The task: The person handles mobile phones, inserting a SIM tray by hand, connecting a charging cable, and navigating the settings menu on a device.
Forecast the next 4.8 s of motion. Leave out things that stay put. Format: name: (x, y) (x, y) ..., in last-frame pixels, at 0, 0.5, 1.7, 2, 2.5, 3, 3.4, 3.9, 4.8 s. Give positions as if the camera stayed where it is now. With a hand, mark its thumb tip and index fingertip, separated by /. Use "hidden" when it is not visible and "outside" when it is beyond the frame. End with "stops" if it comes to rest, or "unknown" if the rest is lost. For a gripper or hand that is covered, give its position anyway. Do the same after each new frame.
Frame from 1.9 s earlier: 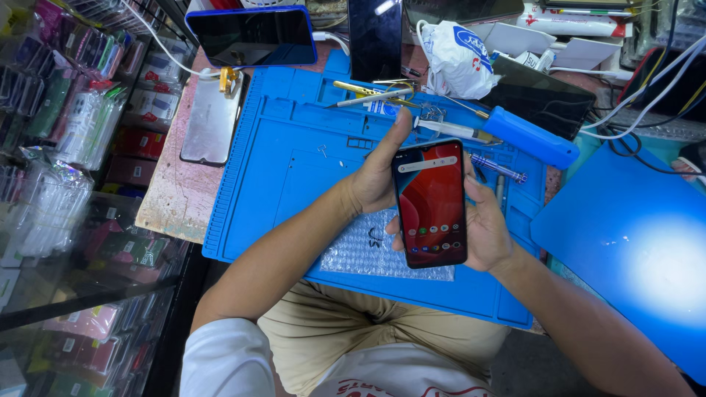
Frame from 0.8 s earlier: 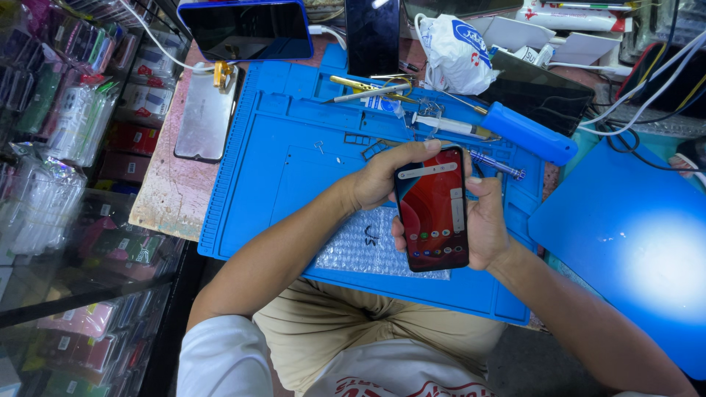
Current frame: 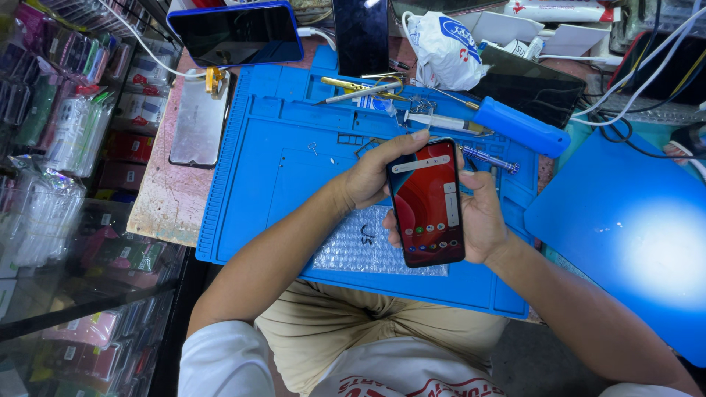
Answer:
blue phone with red wallpaper: (426, 204) (429, 207) (423, 203) (423, 203) (425, 206) (416, 188) (430, 193) (436, 200) (436, 198)
small dark SIM tray with blue edge: (368, 147) (368, 147) (368, 147) (368, 147) (368, 147) (368, 147) (362, 149) (354, 152) (348, 136)
left hand: (417, 132)/(436, 165) (419, 139)/(434, 172) (415, 129)/(451, 156) (417, 130)/(451, 158) (411, 123)/(452, 162) (330, 79)/(325, 70) (362, 155)/(350, 144) (354, 160)/(351, 148) (334, 143)/(336, 129)
right hand: (465, 168)/(394, 186) (467, 169)/(396, 192) (460, 176)/(394, 180) (459, 174)/(395, 180) (463, 172)/(391, 187) (455, 159)/(399, 164) (473, 157)/(414, 178) (448, 178)/(416, 187) (455, 174)/(417, 185)

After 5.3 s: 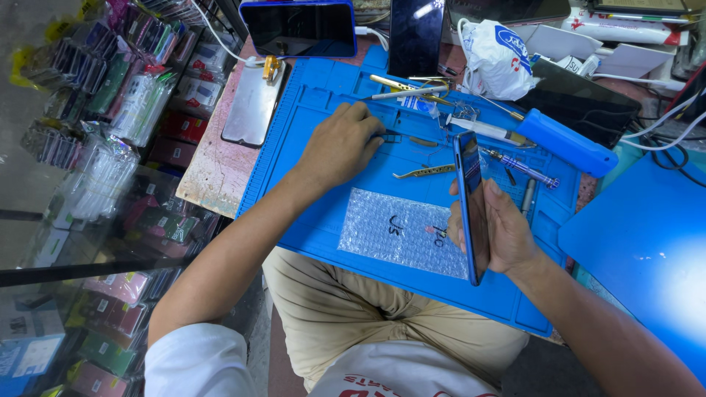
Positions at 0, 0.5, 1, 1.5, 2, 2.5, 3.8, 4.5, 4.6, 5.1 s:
blue phone with red wallpaper: (471, 207) (469, 208) (460, 206) (460, 206) (458, 208) (454, 212) (453, 219) (457, 179) (453, 174) (450, 170)
small dark SIM tray with blue edge: (390, 137) (409, 151) (424, 176) (431, 178) (425, 172) (416, 180) (417, 185) hidden hidden hidden
left hand: (380, 144)/(379, 132) (412, 160)/(407, 152) (422, 184)/(426, 166) (425, 187)/(428, 168) (416, 169)/(413, 166) (400, 173)/(403, 178) (415, 192)/(422, 165) (410, 181)/(435, 165) (403, 178)/(432, 163) (406, 174)/(429, 160)
right hand: (498, 181)/(453, 194) (478, 200)/(453, 193) (464, 197)/(446, 176) (463, 194)/(444, 180) (456, 202)/(442, 174) (450, 212)/(442, 179) (446, 223)/(435, 187) (511, 183)/(464, 145) (474, 201)/(453, 154) (432, 233)/(447, 153)

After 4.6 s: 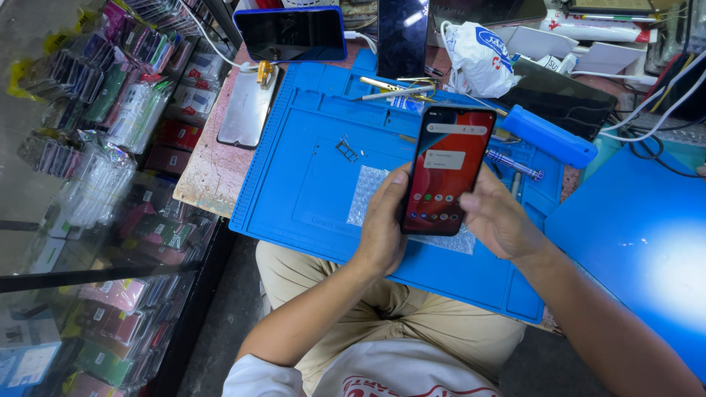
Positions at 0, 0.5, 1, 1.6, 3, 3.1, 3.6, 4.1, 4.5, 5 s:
blue phone with red wallpaper: (447, 171) (443, 167) (447, 166) (147, 19) hidden hidden hidden hidden hidden hidden
teal-backed phone: (559, 99) (559, 99) (559, 99) (559, 99) (559, 99) (559, 99) (559, 99) (559, 99) (559, 99) (544, 79)
gold curved tweezers: hidden hidden hidden (426, 162) (426, 162) (426, 162) (435, 162) (484, 180) (511, 158) (511, 158)
left hand: (399, 175)/(426, 161) (401, 171)/(423, 158) (433, 206)/(415, 166) (166, 82)/(128, 34) (79, 45)/(70, 16) (190, 99)/(197, 79) (409, 176)/(403, 161) (447, 175)/(451, 169) (470, 141)/(482, 123) (493, 15)/outside
right hand: (467, 196)/(446, 152) (428, 229)/(440, 151) (487, 200)/(437, 145) (410, 214)/(403, 174) (422, 207)/(419, 188) (421, 222)/(420, 211) (439, 344)/(438, 327) (441, 341)/(441, 324) (444, 341)/(441, 323) (557, 98)/(594, 55)

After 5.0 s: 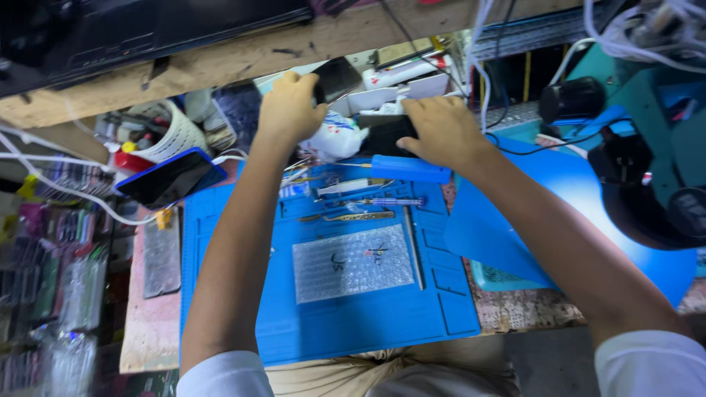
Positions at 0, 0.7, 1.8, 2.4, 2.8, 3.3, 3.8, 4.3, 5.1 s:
teal-backed phone: (388, 132) (399, 168) (362, 186) (385, 249) (363, 212) (361, 213) (369, 196) (369, 198) (352, 194)
white plastic pack with blue Happy logo: (334, 137) (334, 137) (334, 137) (334, 137) (334, 137) (334, 137) (331, 208) (315, 130) (391, 117)
white charging cable: hidden hidden hidden (455, 270) (432, 281) (425, 282) (420, 280) (417, 280) (393, 287)
left hand: (323, 108)/(315, 80) (354, 222)/(329, 156) (350, 237)/(330, 194) (338, 263)/(340, 229) (329, 183)/(324, 164) (296, 184)/(334, 181) (317, 217)/(315, 188) (289, 134)/(292, 117) (333, 280)/(313, 248)
right hand: (401, 145)/(408, 106) (412, 172)/(403, 169) (394, 214)/(380, 190) (369, 239)/(358, 261) (377, 186)/(334, 213) (377, 190)/(336, 213) (392, 175)/(343, 204) (396, 175)/(345, 203) (384, 179)/(331, 206)

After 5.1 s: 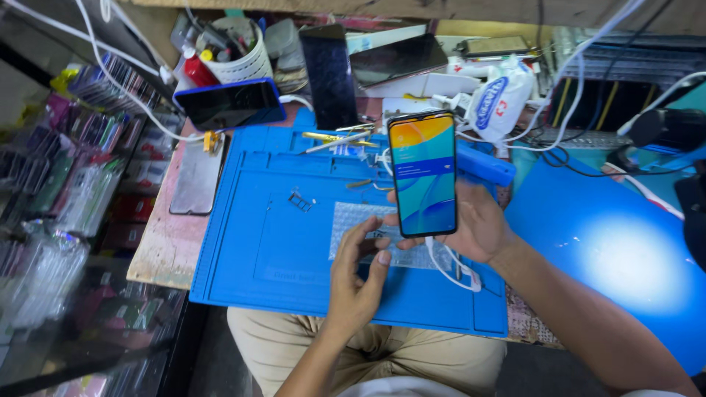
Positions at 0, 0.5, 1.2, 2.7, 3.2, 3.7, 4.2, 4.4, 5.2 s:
teal-backed phone: (424, 174) (420, 180) (420, 181) (424, 185) (426, 192) (423, 204) (428, 207) (427, 213) (441, 221)
small dark SIM tray with purple edge: (300, 202) (300, 202) (300, 202) (300, 202) (295, 209) (339, 198) (378, 184) (376, 184) (382, 192)
white charging cable: (450, 276) (446, 279) (447, 280) (454, 283) (454, 295) (475, 292) (484, 286) stops
left hand: (385, 253)/(371, 217) (388, 255)/(381, 225) (390, 254)/(384, 228) (385, 259)/(389, 242) (304, 214)/(281, 198) (325, 197)/(322, 195) (357, 182)/(367, 178) (355, 184)/(365, 181) (364, 195)/(376, 191)
right hand: (474, 166)/(405, 179) (428, 233)/(397, 190) (430, 215)/(396, 198) (441, 200)/(402, 192) (452, 197)/(402, 196) (442, 201)/(411, 206) (445, 197)/(422, 215) (442, 198)/(427, 225) (437, 209)/(418, 235)

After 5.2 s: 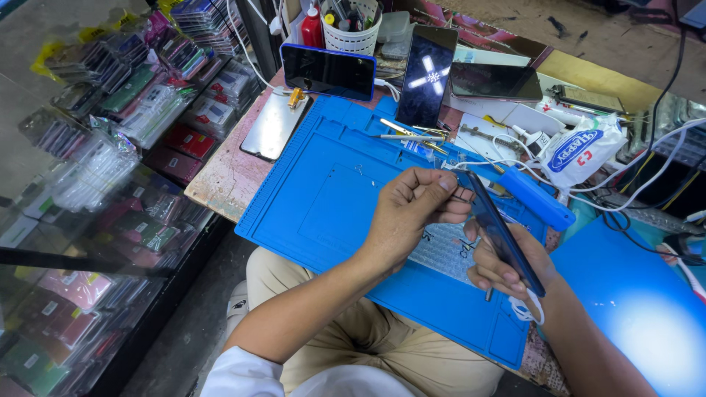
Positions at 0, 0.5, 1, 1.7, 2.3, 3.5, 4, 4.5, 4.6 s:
teal-backed phone: (502, 232) (470, 225) (442, 240) (440, 242) (441, 240) (446, 242) (442, 240) (440, 245) (440, 247)
small dark SIM tray with purple edge: (460, 183) (404, 198) (399, 225) (373, 208) (374, 214) (373, 212) (372, 213) (363, 213) (360, 214)
white charging cable: (529, 310) (467, 188) (475, 191) (475, 194) (471, 190) (477, 189) (474, 187) (466, 196) (463, 195)
left hand: (444, 180)/(453, 181) (390, 194)/(395, 187) (389, 229)/(394, 221) (371, 214)/(370, 198) (372, 218)/(373, 209) (375, 217)/(372, 212) (372, 217)/(372, 210) (367, 217)/(365, 209) (365, 218)/(363, 209)
right hand: (502, 219)/(474, 238) (492, 242)/(500, 217) (464, 261)/(454, 239) (462, 264)/(453, 240) (465, 265)/(454, 238) (462, 266)/(463, 240) (458, 268)/(459, 240) (456, 267)/(455, 243) (458, 265)/(453, 243)

